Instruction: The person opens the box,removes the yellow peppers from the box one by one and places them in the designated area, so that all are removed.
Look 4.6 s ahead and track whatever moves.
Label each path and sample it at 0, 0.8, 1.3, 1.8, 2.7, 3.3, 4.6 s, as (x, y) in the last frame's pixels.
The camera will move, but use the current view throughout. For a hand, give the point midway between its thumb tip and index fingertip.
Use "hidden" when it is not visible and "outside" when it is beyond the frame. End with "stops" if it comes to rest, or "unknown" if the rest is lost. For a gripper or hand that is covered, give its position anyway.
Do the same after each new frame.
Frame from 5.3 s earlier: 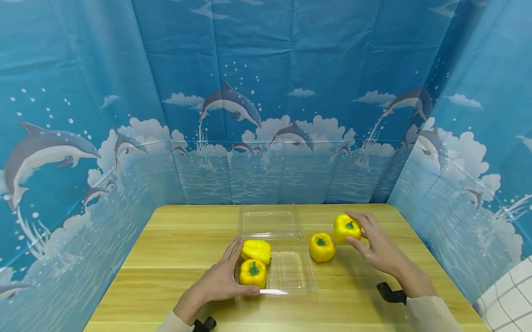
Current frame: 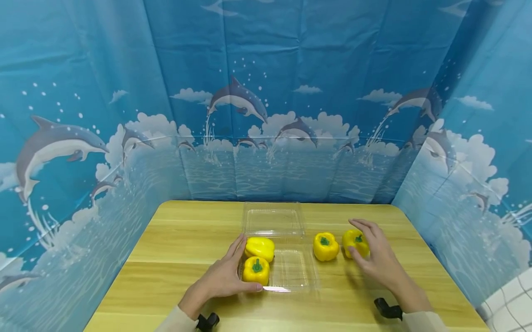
right hand: (357, 234) (322, 242) (304, 247) (292, 252) (271, 264) (263, 270) (264, 273)

